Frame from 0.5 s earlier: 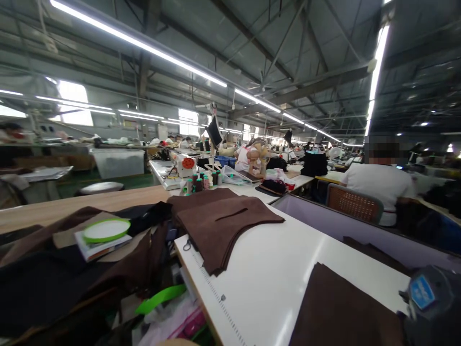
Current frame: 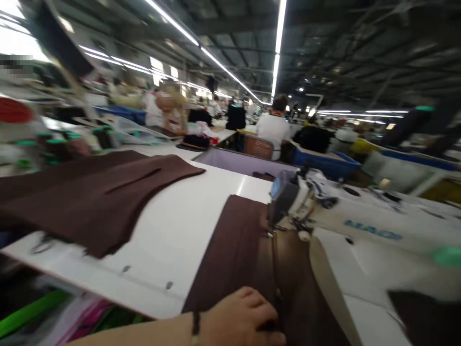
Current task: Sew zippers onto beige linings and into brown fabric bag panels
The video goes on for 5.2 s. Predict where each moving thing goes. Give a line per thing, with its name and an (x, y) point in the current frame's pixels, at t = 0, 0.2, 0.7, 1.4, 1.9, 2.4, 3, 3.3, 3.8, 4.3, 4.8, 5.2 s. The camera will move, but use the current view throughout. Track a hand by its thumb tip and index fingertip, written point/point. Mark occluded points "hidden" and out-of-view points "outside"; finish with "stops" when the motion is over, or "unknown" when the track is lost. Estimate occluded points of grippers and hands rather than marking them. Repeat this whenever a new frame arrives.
brown fabric panel with slit: (259, 274) (263, 284) (267, 279) (260, 281) (261, 278) (261, 274) (263, 262) (262, 261) (263, 260) (263, 259) (264, 256) (262, 247)
beige lining with zipper: (328, 279) (336, 289) (328, 257) (328, 270) (326, 266) (327, 265) (319, 248) (320, 248) (323, 254) (321, 253) (320, 249) (318, 242)
left hand: outside/(291, 343) outside/(287, 339) outside/(291, 344) outside/(284, 343) outside/(285, 340) outside/(284, 331) (281, 320)/(287, 301) (280, 319)/(286, 300) (277, 318)/(284, 301) (279, 321)/(285, 302) (280, 313)/(285, 294) (277, 290)/(282, 278)

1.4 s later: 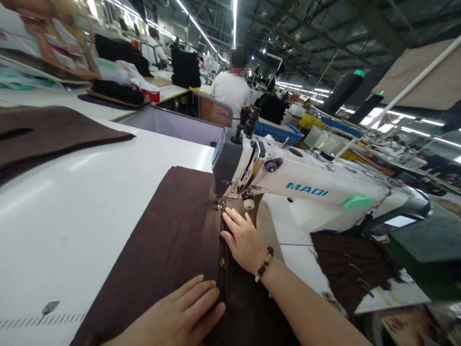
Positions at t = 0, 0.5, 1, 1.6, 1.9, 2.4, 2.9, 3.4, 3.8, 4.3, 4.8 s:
brown fabric panel with slit: (202, 258) (202, 255) (204, 250) (206, 238) (205, 237) (205, 237) (206, 235) (206, 232) (206, 222) (207, 218) (206, 209)
beige lining with zipper: (268, 231) (267, 227) (267, 226) (263, 212) (264, 212) (265, 218) (264, 217) (263, 213) (262, 207) stops
left hand: (195, 340)/(222, 309) (206, 333)/(224, 305) (203, 327)/(224, 296) (218, 293)/(228, 270) (217, 293)/(227, 270) (214, 293)/(225, 271) (216, 294)/(226, 271) (218, 286)/(227, 264) (218, 264)/(225, 249) (216, 256)/(225, 244) (216, 239)/(225, 231)
right hand: (224, 230)/(221, 214) (224, 230)/(221, 213) (224, 224)/(222, 208) (224, 210)/(222, 204) (223, 210)/(221, 204) (224, 228)/(222, 211) (224, 234)/(221, 215) (224, 230)/(221, 212) (224, 219)/(221, 206) (223, 215)/(220, 207) (224, 205)/(220, 207)

